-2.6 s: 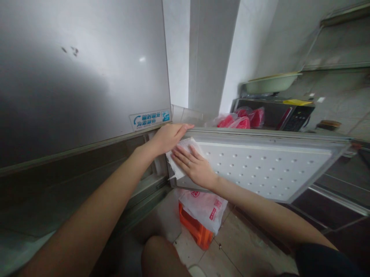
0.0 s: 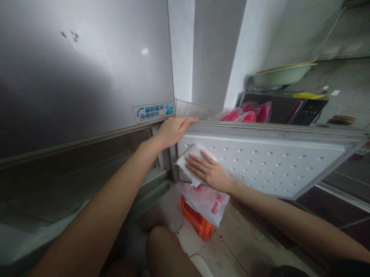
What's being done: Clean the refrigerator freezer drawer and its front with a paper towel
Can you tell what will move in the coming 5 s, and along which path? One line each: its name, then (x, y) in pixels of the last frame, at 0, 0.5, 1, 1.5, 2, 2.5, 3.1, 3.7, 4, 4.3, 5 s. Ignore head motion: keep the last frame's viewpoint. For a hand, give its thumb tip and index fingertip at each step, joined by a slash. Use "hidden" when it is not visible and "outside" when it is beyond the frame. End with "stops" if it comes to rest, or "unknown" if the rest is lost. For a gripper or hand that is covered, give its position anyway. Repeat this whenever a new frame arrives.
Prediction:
white paper towel: (193, 163) (194, 172) (197, 171) (210, 157) (188, 142) (265, 151) (286, 150) (337, 156) (329, 158) (233, 157) (205, 159)
gray freezer door with white dimpled liner: (263, 161) (262, 160) (260, 160) (252, 159) (254, 159) (241, 160) (244, 160) stops
right hand: (196, 176)/(186, 167) (197, 186)/(191, 182) (202, 185)/(193, 179) (215, 172)/(204, 164) (181, 152)/(173, 143) (263, 162)/(255, 148) (275, 166)/(274, 148) (325, 171)/(327, 152) (313, 173)/(325, 156) (235, 168)/(230, 156) (198, 171)/(189, 159)

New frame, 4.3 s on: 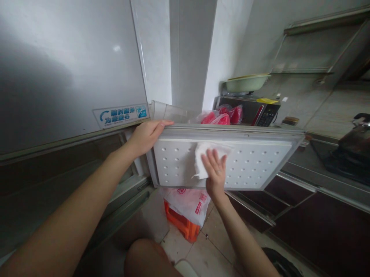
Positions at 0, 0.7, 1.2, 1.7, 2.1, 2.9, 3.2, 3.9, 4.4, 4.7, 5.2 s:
white paper towel: (209, 158) (183, 162) (278, 161) (255, 165) (174, 170) (281, 172) (254, 174) (172, 179) (263, 183) (252, 183) (161, 189)
right hand: (212, 168)/(206, 156) (177, 174)/(167, 163) (271, 173)/(275, 158) (252, 173)/(256, 161) (178, 177)/(170, 166) (274, 180)/(283, 170) (250, 183)/(256, 170) (176, 187)/(166, 180) (261, 189)/(265, 179) (247, 191)/(253, 179) (164, 197)/(158, 190)

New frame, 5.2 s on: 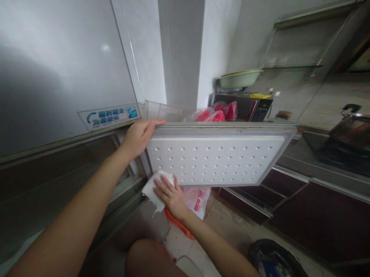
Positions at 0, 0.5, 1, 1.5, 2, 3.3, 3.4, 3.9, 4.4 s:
white paper towel: (158, 189) (221, 192) (261, 182) (285, 146) (268, 171) (254, 148) (249, 154) (229, 184) (296, 142)
gray freezer door with white dimpled liner: (214, 155) (211, 156) (209, 157) (204, 156) (208, 156) (208, 156) (207, 156) (208, 155) (212, 156)
right hand: (161, 197)/(154, 190) (224, 200)/(218, 190) (257, 187)/(255, 183) (277, 158)/(287, 142) (264, 175)/(270, 165) (245, 160)/(254, 143) (246, 166)/(252, 149) (223, 194)/(228, 182) (286, 152)/(299, 138)

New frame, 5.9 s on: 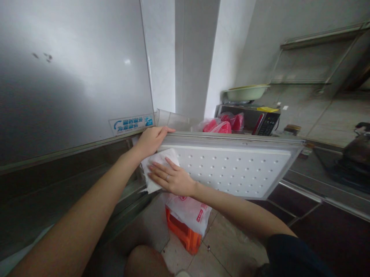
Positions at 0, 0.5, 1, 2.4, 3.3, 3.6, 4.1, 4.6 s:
white paper towel: (159, 168) (156, 170) (158, 159) (160, 181) (183, 194) (190, 161) (198, 195) (208, 171)
right hand: (160, 181)/(150, 174) (158, 184)/(147, 180) (163, 169)/(151, 165) (162, 192)/(157, 189) (184, 205)/(180, 201) (194, 173)/(185, 167) (200, 207)/(193, 202) (215, 185)/(203, 178)

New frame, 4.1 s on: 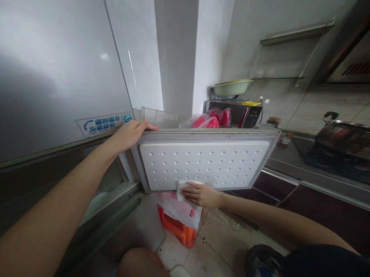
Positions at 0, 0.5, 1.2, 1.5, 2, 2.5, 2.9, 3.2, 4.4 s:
white paper towel: (187, 192) (194, 167) (216, 164) (222, 196) (248, 149) (264, 135) (232, 172) (227, 195) (237, 200)
right hand: (189, 203)/(183, 199) (202, 180)/(190, 174) (224, 173)/(213, 165) (225, 206)/(214, 199) (252, 161)/(243, 153) (264, 147)/(261, 136) (234, 182)/(224, 173) (230, 204)/(220, 196) (239, 209)/(231, 198)

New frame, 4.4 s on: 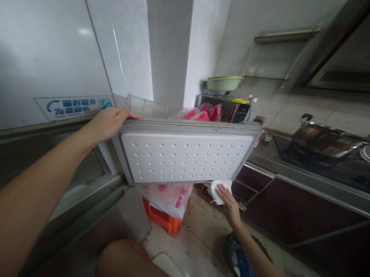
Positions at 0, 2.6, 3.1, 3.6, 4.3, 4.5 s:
white paper towel: (220, 192) hidden (97, 202) (72, 195) (54, 190) (93, 163)
gray freezer door with white dimpled liner: (185, 153) (122, 259) hidden outside outside outside

